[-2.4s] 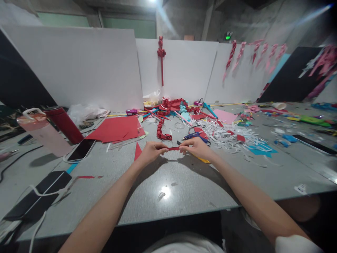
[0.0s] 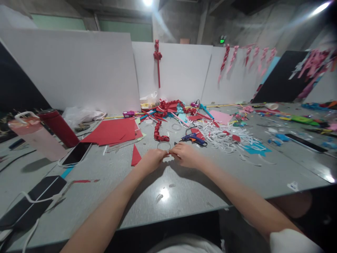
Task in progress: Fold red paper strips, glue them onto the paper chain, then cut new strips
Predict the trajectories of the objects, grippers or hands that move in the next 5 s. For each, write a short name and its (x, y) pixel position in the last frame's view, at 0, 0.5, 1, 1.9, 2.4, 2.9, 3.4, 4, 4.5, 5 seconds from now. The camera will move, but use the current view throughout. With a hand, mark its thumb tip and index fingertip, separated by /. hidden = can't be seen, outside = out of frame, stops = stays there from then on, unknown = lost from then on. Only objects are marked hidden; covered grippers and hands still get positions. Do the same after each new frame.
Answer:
narrow red paper strip: (168, 153) (167, 152) (169, 147) (172, 145) (172, 148) (170, 146) (175, 136) (182, 129) (178, 132) (169, 143)
left hand: (166, 157)/(168, 159) (157, 155)/(163, 157) (160, 150)/(158, 157) (157, 145)/(156, 152) (169, 150)/(169, 149) (163, 146)/(162, 150) (155, 140)/(158, 144) (169, 139)/(169, 138) (162, 135)/(162, 137) (158, 138)/(157, 141)
right hand: (173, 155)/(170, 157) (173, 151)/(174, 153) (178, 146)/(182, 151) (180, 146)/(181, 150) (178, 148)/(179, 154) (179, 147)/(180, 153) (184, 140)/(183, 145) (188, 134)/(187, 141) (185, 137)/(183, 143) (177, 146)/(177, 151)

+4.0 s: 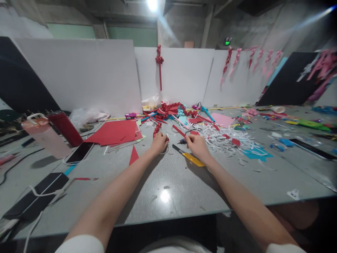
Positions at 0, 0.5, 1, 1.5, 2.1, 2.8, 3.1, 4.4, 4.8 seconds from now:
narrow red paper strip: (180, 131) (176, 134) (167, 145) (168, 147) (162, 145) (162, 149) (162, 151) (156, 142) (162, 146)
left hand: (168, 141)/(168, 140) (161, 137)/(161, 139) (156, 139)/(156, 142) (160, 142)/(160, 146) (159, 141)/(156, 139) (158, 145)/(158, 151) (158, 144)/(159, 150) (158, 142)/(155, 144) (155, 143)/(153, 138)
right hand: (186, 137)/(185, 143) (183, 139)/(181, 145) (175, 148)/(174, 153) (173, 149)/(174, 156) (164, 150)/(162, 149) unknown

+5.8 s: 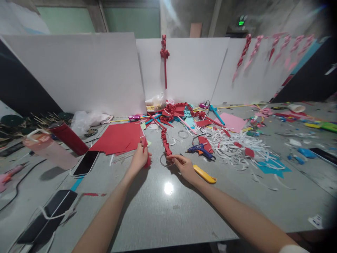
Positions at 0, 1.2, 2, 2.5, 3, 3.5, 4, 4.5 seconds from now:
red paper chain: (165, 143) (164, 135) (166, 144) (165, 143) stops
red paper triangle: (146, 152) (165, 149) (160, 155) stops
blue hot glue gun: (200, 150) (200, 150) (200, 150) (200, 150) (199, 148) (199, 143) (186, 148) (183, 148)
left hand: (148, 149)/(147, 148) (163, 138)/(167, 145) (168, 155)/(167, 153) (170, 157)/(169, 158) stops
right hand: (173, 159)/(169, 158) (169, 160)/(169, 166) (172, 157)/(171, 158) (181, 151)/(181, 152) (198, 152)/(203, 150) (200, 148)/(204, 147) (186, 154)/(189, 151) (186, 154)/(186, 150)

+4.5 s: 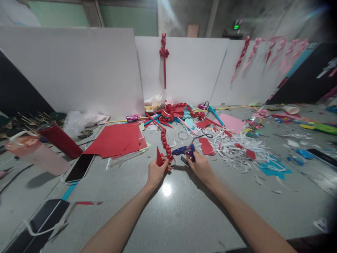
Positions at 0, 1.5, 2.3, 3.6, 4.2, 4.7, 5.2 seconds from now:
red paper triangle: (159, 159) (162, 162) (163, 162) (154, 159) (150, 153) (157, 150) (156, 150)
blue hot glue gun: (185, 150) (190, 153) (189, 154) (204, 149) stops
left hand: (171, 158)/(168, 161) (170, 165)/(171, 165) (171, 165)/(172, 167) (165, 156)/(164, 156) (145, 144)/(149, 149) (148, 139)/(155, 146) (149, 142)/(157, 147)
right hand: (188, 157)/(188, 153) (193, 158)/(196, 160) (194, 160)/(196, 161) (166, 157)/(164, 156) (170, 157)/(168, 158) (168, 157)/(167, 160) (166, 159)/(168, 167)

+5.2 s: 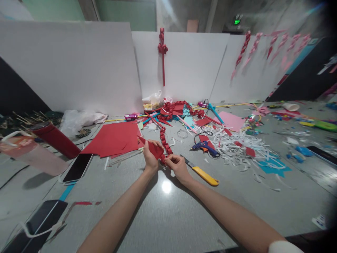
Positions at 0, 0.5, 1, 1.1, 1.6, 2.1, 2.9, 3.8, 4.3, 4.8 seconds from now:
left hand: (147, 141)/(156, 147) (148, 141)/(157, 147) (147, 141)/(158, 147) (148, 141)/(158, 147) (148, 140)/(156, 147) (149, 140)/(157, 146) (168, 152)/(166, 154) (166, 152)/(163, 155) (165, 152)/(162, 156) (164, 151)/(163, 152)
right hand: (165, 158)/(167, 166) (164, 159)/(167, 166) (164, 159)/(164, 164) (164, 159)/(164, 163) (163, 159)/(164, 164) (164, 159)/(164, 160) (167, 156)/(167, 158) stops

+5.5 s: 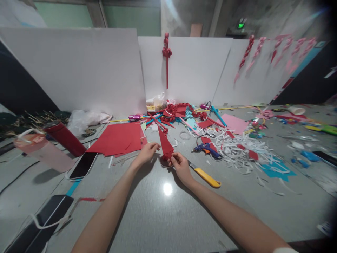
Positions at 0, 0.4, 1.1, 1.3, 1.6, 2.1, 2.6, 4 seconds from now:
red paper chain: (166, 133) (167, 142) (165, 142) (165, 134) (165, 141) stops
red paper triangle: (165, 143) (168, 143) (170, 143) (166, 143) (170, 142) (178, 138) (177, 138) (171, 141)
left hand: (160, 146)/(161, 150) (163, 159)/(165, 158) (164, 157)/(164, 155) (165, 155)/(166, 152) (169, 152)/(167, 151) (174, 154)/(173, 152) (173, 151)/(173, 152) (172, 151)/(173, 153)
right hand: (171, 157)/(171, 158) (172, 156)/(172, 157) (175, 155)/(174, 156) (174, 155)/(173, 154) (174, 154)/(173, 152) (178, 151)/(173, 152) (177, 151)/(173, 156) (182, 149)/(180, 152)

